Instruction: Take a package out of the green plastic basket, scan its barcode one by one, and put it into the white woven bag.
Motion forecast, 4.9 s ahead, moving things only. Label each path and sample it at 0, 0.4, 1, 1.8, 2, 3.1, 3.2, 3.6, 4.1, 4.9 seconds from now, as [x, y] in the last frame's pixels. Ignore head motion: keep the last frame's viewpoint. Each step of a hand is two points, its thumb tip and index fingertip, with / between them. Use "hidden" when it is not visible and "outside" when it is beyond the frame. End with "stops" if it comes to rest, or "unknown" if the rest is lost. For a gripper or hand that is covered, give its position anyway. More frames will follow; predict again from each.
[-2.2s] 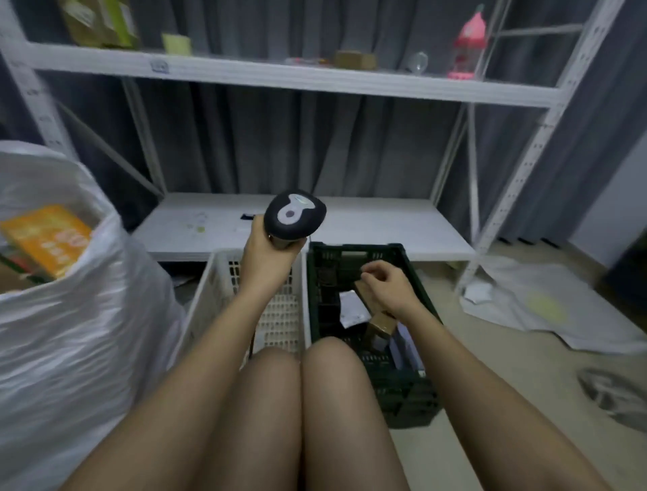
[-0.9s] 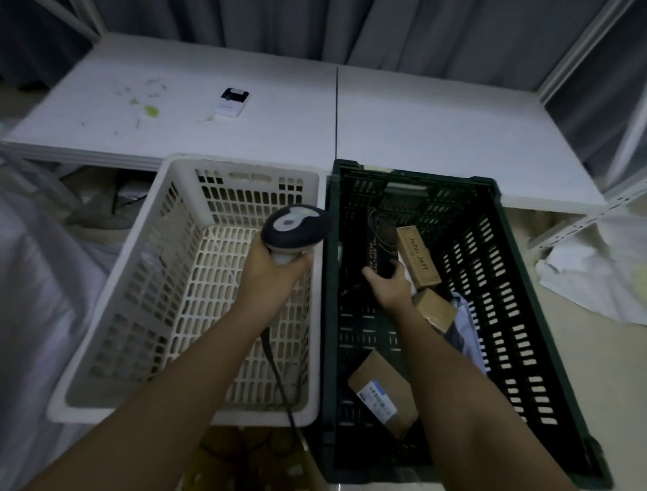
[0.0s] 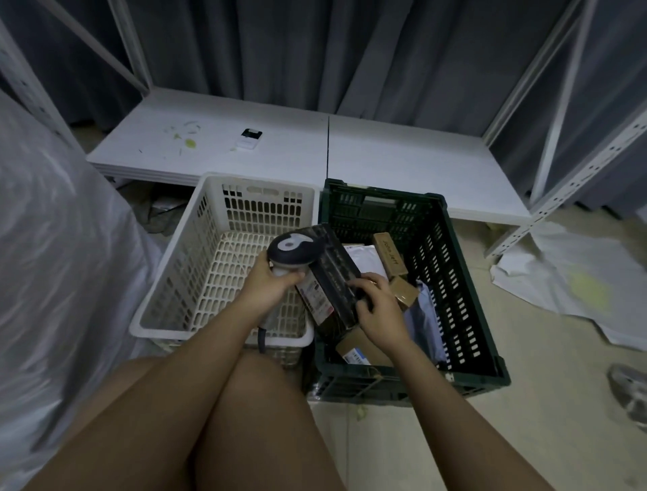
handheld barcode scanner: [293, 252] [279, 241] [274, 229] [261, 219] [271, 228] [247, 255] [235, 252] [220, 257] [196, 254] [202, 223]
black box with white label: [332, 283] [325, 283] [334, 245] [330, 238] [328, 232] [247, 293] [247, 293] [247, 293] [215, 279] [234, 225]
left hand: [306, 271]/[288, 247] [294, 258]/[270, 238] [289, 246]/[264, 223] [273, 238]/[253, 209] [283, 247]/[267, 220] [255, 263]/[245, 252] [243, 262]/[240, 258] [230, 262]/[230, 267] [205, 260]/[204, 263] [214, 229]/[207, 229]
right hand: [355, 296]/[349, 282] [340, 292]/[342, 287] [344, 265]/[390, 229] [345, 203]/[348, 178] [345, 197]/[349, 182] [281, 273]/[288, 253] [270, 273]/[279, 258] [228, 290]/[251, 279] [212, 290]/[234, 266] [242, 225]/[267, 208]

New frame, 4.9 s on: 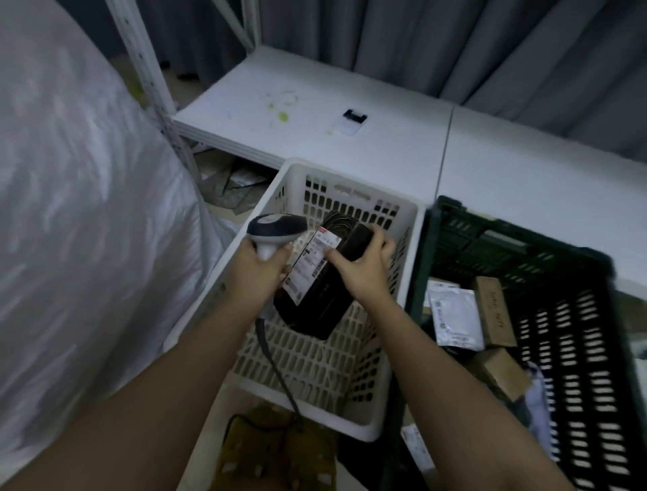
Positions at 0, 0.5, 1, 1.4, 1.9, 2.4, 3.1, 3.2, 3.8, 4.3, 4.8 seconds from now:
handheld barcode scanner: [275, 232] [433, 279] [394, 290] [412, 304] [404, 312] [407, 309] hidden hidden hidden hidden hidden
black box with white label: [321, 275] [531, 398] outside [511, 373] [486, 343] [483, 337] hidden hidden hidden hidden hidden
left hand: [288, 245]/[280, 240] [443, 321]/[417, 256] [408, 328]/[386, 281] [422, 350]/[402, 290] [408, 349]/[396, 303] [405, 349]/[393, 293] unknown
right hand: [323, 244]/[360, 225] [531, 290]/[563, 269] [514, 371]/[530, 340] [528, 299]/[552, 270] [518, 290]/[538, 251] [516, 288]/[539, 248] unknown

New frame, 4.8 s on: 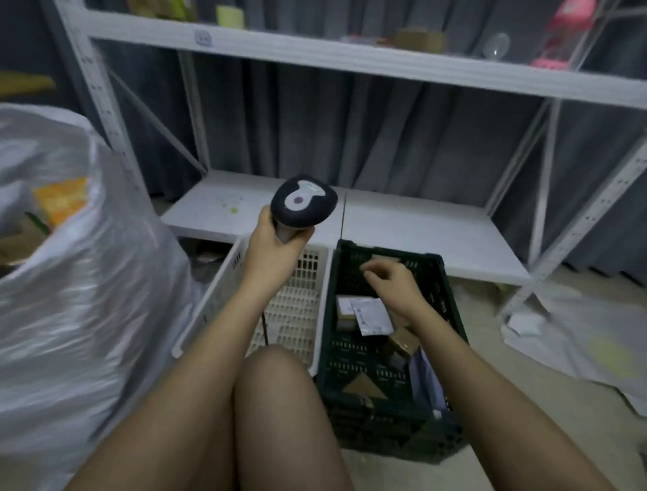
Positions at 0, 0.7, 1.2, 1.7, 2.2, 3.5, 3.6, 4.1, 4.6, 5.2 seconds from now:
handheld barcode scanner: [302, 206] [351, 292] [349, 288] [337, 271] [296, 286] [322, 298] [323, 299] [293, 247] [43, 97] outside
flat brown cardboard box: [364, 388] [366, 401] [366, 393] [368, 303] [331, 296] [354, 280] [355, 280] [342, 247] [173, 115] outside
left hand: [312, 225]/[291, 202] [357, 302]/[346, 291] [354, 298]/[344, 286] [347, 284]/[329, 266] [315, 300]/[307, 288] [330, 315]/[317, 293] [331, 316]/[318, 294] [302, 269]/[285, 243] [77, 140]/[27, 95] outside
right hand: [365, 274]/[357, 271] [360, 389]/[373, 372] [352, 383]/[371, 357] [374, 292]/[394, 286] [314, 317]/[329, 287] [375, 296]/[375, 273] [375, 296]/[375, 273] [357, 266]/[358, 239] [192, 147]/[185, 89] outside

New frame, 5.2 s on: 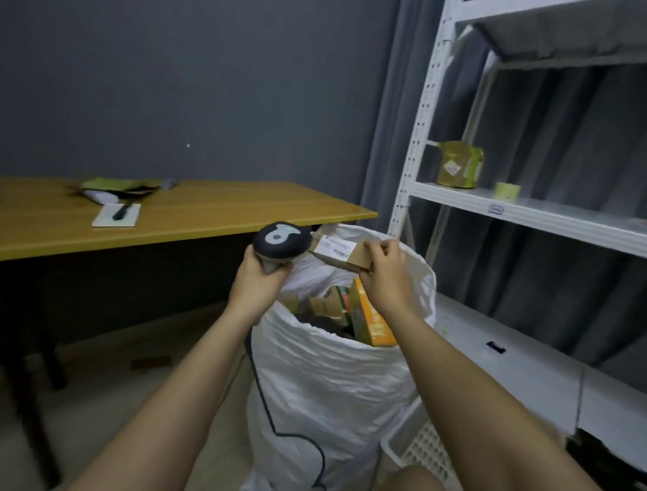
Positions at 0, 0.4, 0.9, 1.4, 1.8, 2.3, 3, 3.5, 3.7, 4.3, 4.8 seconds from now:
handheld barcode scanner: [281, 243] [342, 255] [560, 308] outside outside outside [595, 475] [563, 463] [561, 462] [565, 460] [561, 454]
flat brown cardboard box: [342, 251] [346, 311] stops
left hand: [292, 262]/[272, 239] [351, 274]/[334, 249] [575, 333]/[548, 305] outside outside outside outside/[579, 461] outside/[552, 453] [580, 490]/[550, 452] [580, 487]/[557, 451] [579, 484]/[552, 443]
right hand: [367, 269]/[366, 249] [374, 286]/[370, 276] [590, 357]/[579, 343] outside outside outside outside outside outside outside outside

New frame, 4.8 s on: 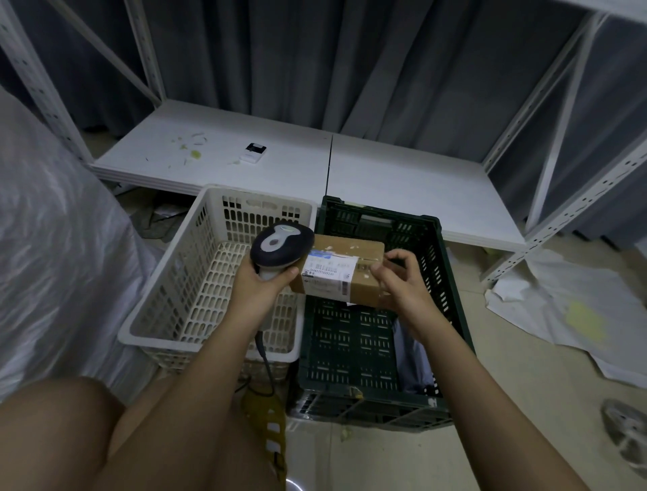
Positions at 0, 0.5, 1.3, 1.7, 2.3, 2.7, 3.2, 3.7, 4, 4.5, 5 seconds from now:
handheld barcode scanner: [281, 247] [294, 249] [308, 259] [309, 259] [130, 145] hidden hidden [251, 161] [350, 233] [341, 275] [337, 277]
taped brown cardboard box: [341, 270] [354, 245] [359, 240] [361, 241] [239, 118] outside outside stops
lavender-gray plastic mailer: [412, 356] [412, 356] [412, 356] [412, 356] [412, 356] [412, 356] [412, 356] [412, 356] [412, 356] [408, 333] [402, 336]
left hand: [297, 268]/[273, 240] [306, 267]/[285, 240] [316, 278]/[306, 258] [317, 278]/[307, 256] [157, 183]/[109, 135] unknown
right hand: [373, 264]/[382, 256] [370, 260]/[383, 241] [377, 257]/[392, 231] [380, 259]/[395, 233] [254, 152]/[303, 97] unknown

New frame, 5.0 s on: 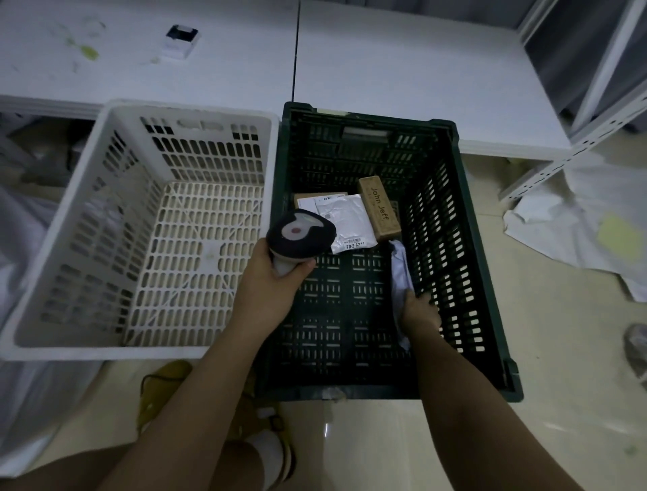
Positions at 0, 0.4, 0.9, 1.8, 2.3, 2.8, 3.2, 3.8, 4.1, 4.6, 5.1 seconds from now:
handheld barcode scanner: [299, 238] [287, 227] [209, 212] [162, 224] [178, 230] [212, 244] [209, 241] hidden hidden hidden hidden
lavender-gray plastic mailer: [401, 289] [385, 283] [281, 243] [241, 239] [310, 228] [310, 229] [306, 226] outside hidden hidden hidden
left hand: [312, 258]/[292, 237] [303, 245]/[275, 216] [235, 229]/[193, 201] [198, 266]/[175, 230] [210, 258]/[181, 220] [239, 272]/[224, 233] [235, 269]/[200, 222] unknown
right hand: [408, 311]/[412, 293] [396, 293]/[415, 281] [318, 266]/[332, 246] [281, 263]/[280, 237] [331, 269]/[353, 240] [322, 272]/[344, 244] [322, 274]/[342, 245] [138, 176]/[183, 103] unknown

